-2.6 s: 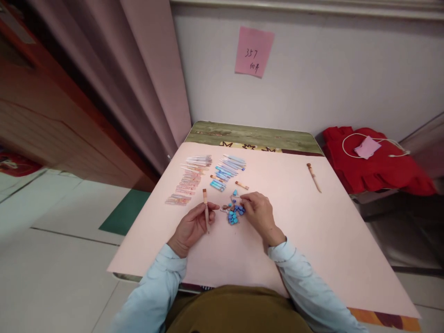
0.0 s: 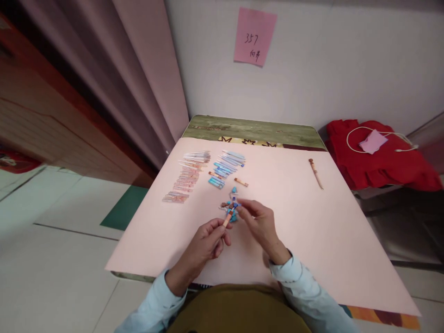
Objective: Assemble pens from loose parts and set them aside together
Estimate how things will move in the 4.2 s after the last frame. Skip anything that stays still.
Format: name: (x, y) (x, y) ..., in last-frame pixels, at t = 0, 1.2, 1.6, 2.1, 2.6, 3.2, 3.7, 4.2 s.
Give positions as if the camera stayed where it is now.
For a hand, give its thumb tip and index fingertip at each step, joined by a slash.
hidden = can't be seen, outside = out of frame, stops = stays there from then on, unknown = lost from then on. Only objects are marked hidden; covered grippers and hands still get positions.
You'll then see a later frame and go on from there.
long peach pen with brown collar: (225, 225) (208, 211) (207, 208) (219, 212) (211, 219) (217, 222) (236, 228) (242, 232)
brown pen topper: hidden hidden hidden hidden hidden (251, 197) (257, 212) (260, 220)
left hand: (228, 224)/(231, 227) (212, 205)/(217, 211) (210, 206)/(213, 204) (222, 208)/(228, 212) (214, 210)/(217, 208) (222, 220)/(225, 216) (239, 231)/(240, 224) (243, 236)/(246, 231)
right hand: (240, 207)/(237, 200) (247, 184)/(245, 182) (243, 193)/(238, 191) (247, 205)/(243, 204) (248, 199)/(244, 198) (254, 196)/(253, 191) (262, 212)/(259, 206) (264, 220)/(261, 214)

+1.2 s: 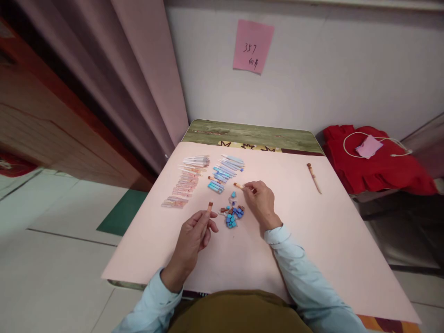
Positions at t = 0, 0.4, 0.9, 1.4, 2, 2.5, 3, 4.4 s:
long peach pen with brown collar: (207, 216) (206, 214) (218, 218) (210, 225) (216, 228) (236, 235) (242, 239) (246, 235)
brown pen topper: hidden hidden hidden hidden (251, 203) (256, 218) (259, 227) (251, 204)
left hand: (211, 211)/(216, 217) (209, 212)/(212, 209) (221, 214)/(228, 218) (214, 216)/(217, 214) (221, 226)/(224, 222) (238, 238)/(240, 231) (243, 243)/(245, 237) (250, 233)/(254, 236)
right hand: (246, 188)/(244, 187) (243, 198)/(238, 196) (246, 210)/(242, 209) (247, 204)/(243, 203) (253, 201)/(252, 196) (262, 218)/(258, 212) (264, 226)/(260, 220) (252, 235)/(250, 229)

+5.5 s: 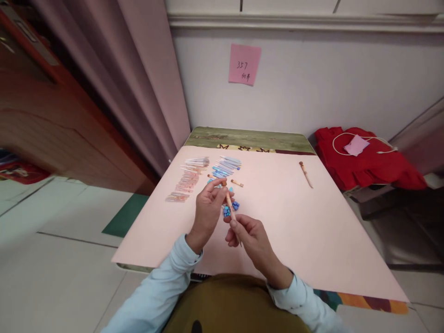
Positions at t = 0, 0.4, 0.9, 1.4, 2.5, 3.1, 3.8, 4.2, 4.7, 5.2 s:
long peach pen with brown collar: (232, 214) (233, 215) (235, 218) (238, 213) (263, 197) (316, 172) (309, 175) stops
brown pen topper: (224, 183) (224, 184) (229, 185) (232, 185) (259, 174) (311, 159) (304, 163) stops
left hand: (226, 186)/(226, 181) (232, 191)/(229, 191) (236, 194)/(236, 199) (227, 183)/(229, 178) (224, 187)/(221, 178) (202, 201)/(200, 197) (203, 201)/(201, 199) (202, 203)/(202, 200) (204, 176)/(207, 174) (208, 177)/(213, 178)
right hand: (230, 221)/(224, 224) (230, 224)/(225, 221) (234, 226)/(225, 229) (237, 223)/(230, 222) (265, 204)/(261, 205) (318, 175)/(318, 178) (312, 176)/(314, 178) (286, 177)/(286, 178) (244, 184)/(244, 184) (244, 184)/(244, 184)

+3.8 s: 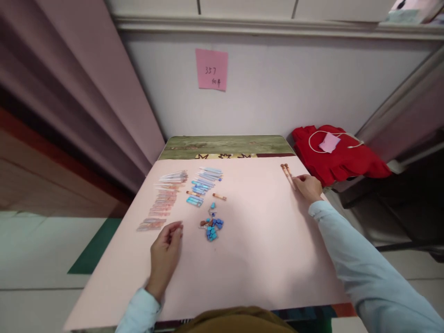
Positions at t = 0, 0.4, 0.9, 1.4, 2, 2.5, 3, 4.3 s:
slim pale pen barrel: hidden hidden hidden hidden hidden (213, 180) (219, 181) (206, 209)
left hand: (181, 229)/(180, 224) (181, 231)/(181, 226) (181, 197)/(185, 194) (188, 196)/(193, 195) (187, 201)/(187, 197) (187, 200)/(189, 197) (188, 200)/(190, 196) (215, 216)/(218, 211)
right hand: (295, 179)/(297, 180) (269, 187)/(269, 187) (228, 199)/(228, 198) (227, 198)/(228, 198) (228, 179)/(226, 180) (223, 180)/(222, 180) (229, 181)/(230, 184) (217, 228)/(217, 230)

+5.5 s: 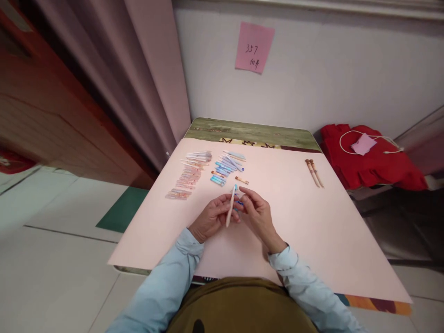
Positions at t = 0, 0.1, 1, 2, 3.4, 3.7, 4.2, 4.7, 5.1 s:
slim pale pen barrel: (230, 207) (231, 210) (235, 216) (236, 204) (221, 201) (215, 193) (212, 189) hidden hidden
short peach pen sleeve with brown end: (241, 180) (241, 180) (241, 180) (241, 180) (241, 180) (242, 180) (243, 181) (236, 195) (235, 196)
left hand: (232, 202)/(238, 198) (234, 206)/(240, 201) (240, 212)/(241, 209) (244, 206)/(238, 204) (221, 198)/(224, 192) (218, 194)/(217, 195) (213, 196)/(212, 196) (236, 186)/(237, 190) (231, 188)/(231, 190)
right hand: (244, 198)/(240, 190) (240, 198)/(237, 188) (248, 198)/(248, 200) (254, 202)/(253, 205) (246, 192)/(244, 193) (253, 184)/(251, 184) (247, 184)/(245, 185) (239, 195)/(238, 199) (247, 196)/(242, 197)

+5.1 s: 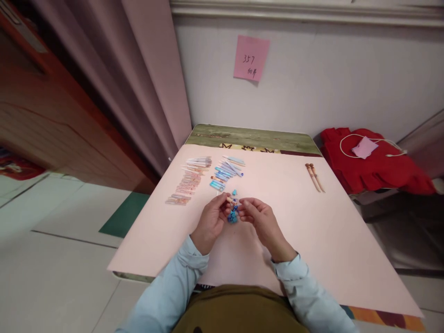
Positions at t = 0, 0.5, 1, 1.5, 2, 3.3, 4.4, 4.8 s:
short peach pen sleeve with brown end: (233, 202) (235, 205) (212, 193) (213, 197) (214, 197) (222, 204) (210, 197) (217, 200)
left hand: (228, 194)/(229, 195) (239, 203)/(235, 198) (210, 187)/(209, 185) (212, 194)/(213, 190) (211, 195)/(212, 191) (222, 201)/(222, 195) (207, 194)/(208, 190) (215, 197)/(215, 192)
right hand: (244, 202)/(240, 203) (239, 207)/(236, 207) (252, 192)/(249, 194) (243, 198)/(242, 195) (239, 198)/(237, 197) (231, 210)/(234, 214) (225, 207)/(224, 210) (226, 206)/(229, 206)

